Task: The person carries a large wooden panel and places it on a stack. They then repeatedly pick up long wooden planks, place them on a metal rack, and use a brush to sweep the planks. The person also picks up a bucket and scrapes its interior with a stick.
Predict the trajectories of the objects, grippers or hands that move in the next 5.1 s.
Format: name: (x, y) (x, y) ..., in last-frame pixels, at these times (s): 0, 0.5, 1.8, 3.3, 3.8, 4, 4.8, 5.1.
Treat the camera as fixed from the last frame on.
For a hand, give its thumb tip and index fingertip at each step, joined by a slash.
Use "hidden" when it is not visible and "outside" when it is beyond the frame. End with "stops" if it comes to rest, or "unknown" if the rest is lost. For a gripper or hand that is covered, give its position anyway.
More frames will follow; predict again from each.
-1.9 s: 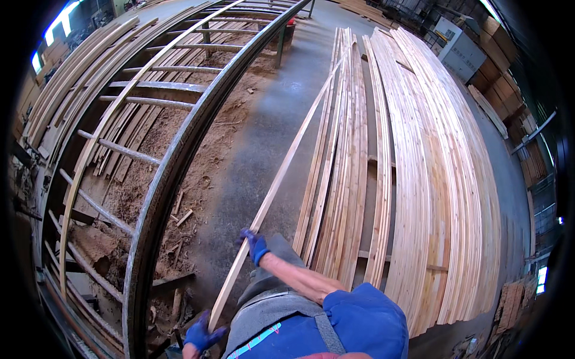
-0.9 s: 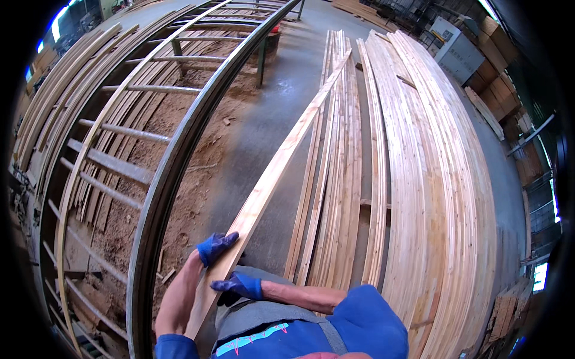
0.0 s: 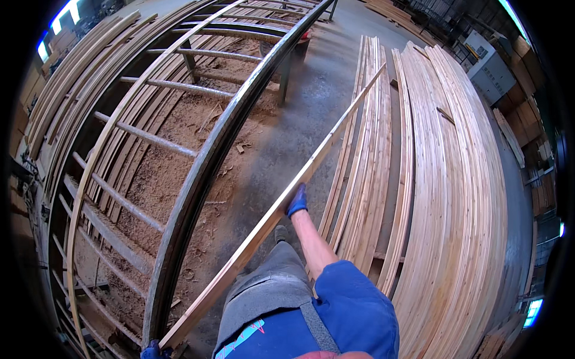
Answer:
long thin wooden plank: (281, 204) (203, 232) (290, 63) (228, 16) (259, 38) (259, 43) (187, 165) (166, 220)
left hand: (167, 349)/(159, 345) (123, 329)/(116, 324) (225, 54)/(215, 24) (126, 99)/(113, 111) (197, 111)/(206, 116) (213, 98)/(199, 102) (222, 106)/(211, 110) (215, 176)/(208, 187)
right hand: (303, 184)/(292, 182) (294, 136)/(284, 141) (503, 217)/(501, 172) (239, 8)/outside (271, 34)/(271, 28) (273, 41)/(273, 38) (225, 70)/(215, 70) (199, 165)/(192, 174)

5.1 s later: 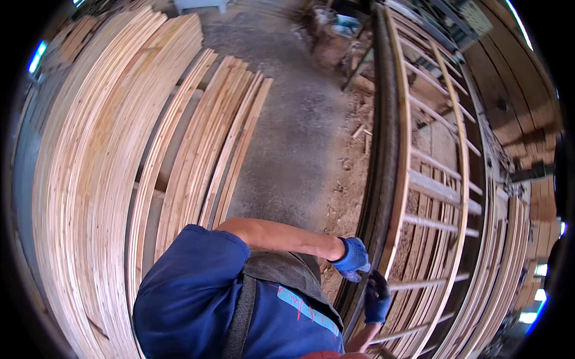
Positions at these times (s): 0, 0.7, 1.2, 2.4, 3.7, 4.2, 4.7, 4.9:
bundle of long wooden planks: (218, 197) (218, 197) (218, 197) (244, 128) (244, 102) (243, 101) (233, 86) (243, 90)
left hand: (357, 281)/(360, 268) (215, 179)/(222, 184) (246, 82)/(250, 85) (252, 109)/(265, 114) (275, 71)/(270, 74) (273, 61)/(262, 60) (259, 57)/(252, 59) (263, 60)/(260, 63)
right hand: (371, 284)/(375, 274) (313, 92)/(309, 95) (286, 48)/(286, 55) (257, 80)/(259, 82) (281, 34)/(281, 38) (283, 28)/(273, 34) (266, 25)/(261, 31) (272, 34)/(267, 38)

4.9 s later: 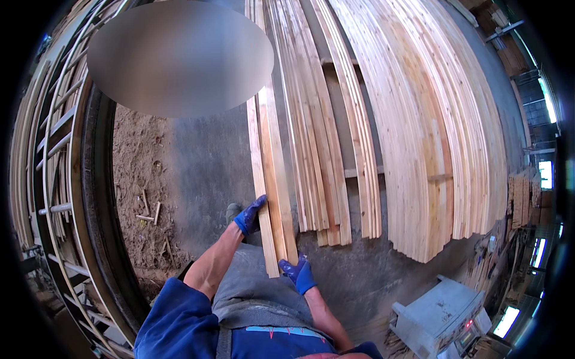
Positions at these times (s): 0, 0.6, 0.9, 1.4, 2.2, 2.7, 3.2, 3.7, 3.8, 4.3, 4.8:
bundle of long wooden planks: (266, 135) (243, 163) (237, 127) (237, 117) (219, 79) (208, 54) (230, 32) (232, 33) (233, 27) outside outside
left hand: (264, 197)/(273, 203) (244, 193)/(266, 202) (229, 202)/(247, 210) (226, 199)/(252, 210) (208, 196)/(236, 201) (182, 192)/(207, 197) (206, 216)/(233, 224) (220, 223)/(225, 236) (218, 218)/(225, 231) (209, 16)/(218, 24) outside/(213, 7)
right hand: (282, 262)/(289, 257) (291, 244)/(291, 240) (318, 212)/(329, 209) (317, 216)/(327, 212) (214, 251)/(234, 243) (220, 80)/(221, 96) (218, 71)/(223, 80) (241, 37)/(237, 56) (239, 35)/(232, 50) (219, 23)/(217, 32) outside

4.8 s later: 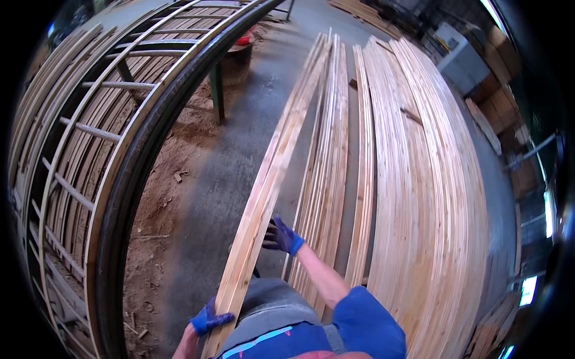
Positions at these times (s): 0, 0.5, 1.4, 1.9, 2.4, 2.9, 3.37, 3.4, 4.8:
bundle of long wooden planks: (267, 184) (252, 157) (243, 216) (241, 239) (229, 243) (234, 237) (255, 216) (254, 216) (236, 218)
left hand: (234, 319)/(229, 301) (183, 321)/(164, 295) outside outside outside (212, 356)/(188, 335) (226, 357)/(211, 342) (225, 356)/(210, 342) outside
right hand: (272, 220)/(262, 226) (254, 180)/(239, 182) (245, 237)/(233, 240) (237, 271)/(232, 271) (251, 239)/(228, 238) (250, 240)/(235, 239) (277, 201)/(260, 204) (278, 202)/(261, 203) (247, 223)/(234, 221)

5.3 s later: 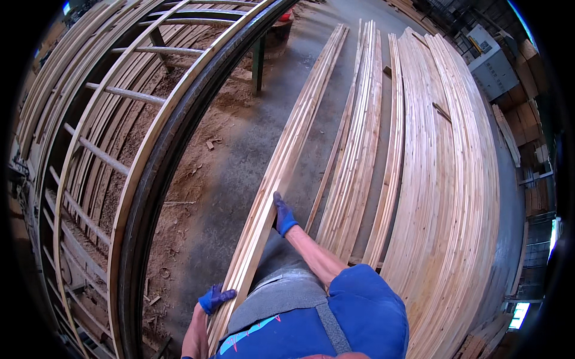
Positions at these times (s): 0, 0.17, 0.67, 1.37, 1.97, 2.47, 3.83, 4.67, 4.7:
bundle of long wooden planks: (270, 197) (275, 188) (299, 146) (282, 117) (189, 72) (148, 78) (127, 118) (131, 112) (131, 111)
left hand: (235, 294)/(235, 289) (236, 299)/(235, 296) (232, 308)/(227, 303) (202, 309)/(198, 307) (120, 299)/(108, 281) (85, 262)/(83, 252) (107, 215)/(95, 201) (115, 217)/(108, 213) (115, 217)/(108, 214)
right hand: (278, 194)/(268, 196) (297, 167)/(279, 172) (317, 134)/(301, 134) (305, 108)/(289, 105) (226, 48)/(210, 50) (178, 53)/(170, 56) (145, 100)/(148, 107) (152, 105)/(156, 109) (152, 105)/(156, 111)

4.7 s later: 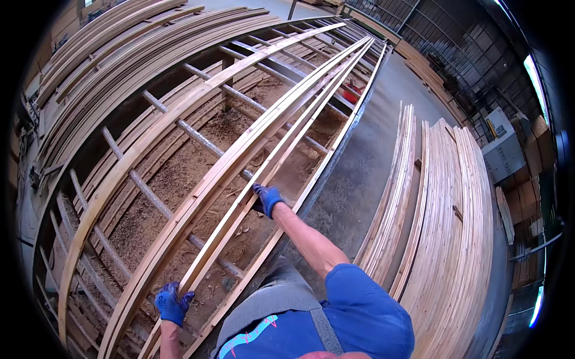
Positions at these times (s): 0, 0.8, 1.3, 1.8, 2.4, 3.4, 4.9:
bundle of long wooden planks: (229, 180) (220, 204) (177, 239) (209, 175) (222, 179) (171, 277) (223, 178)
left hand: (191, 295)/(178, 287) (193, 307)/(184, 296) (207, 295)/(195, 286) (141, 264)/(122, 247) (156, 256)/(143, 243) (208, 282)/(185, 268) (183, 292)/(162, 276)
right hand: (255, 181)/(254, 187) (262, 215)/(261, 208) (213, 194)/(199, 179) (207, 186)/(200, 175) (213, 211)/(215, 207) (241, 221)/(238, 213) (209, 186)/(197, 169)

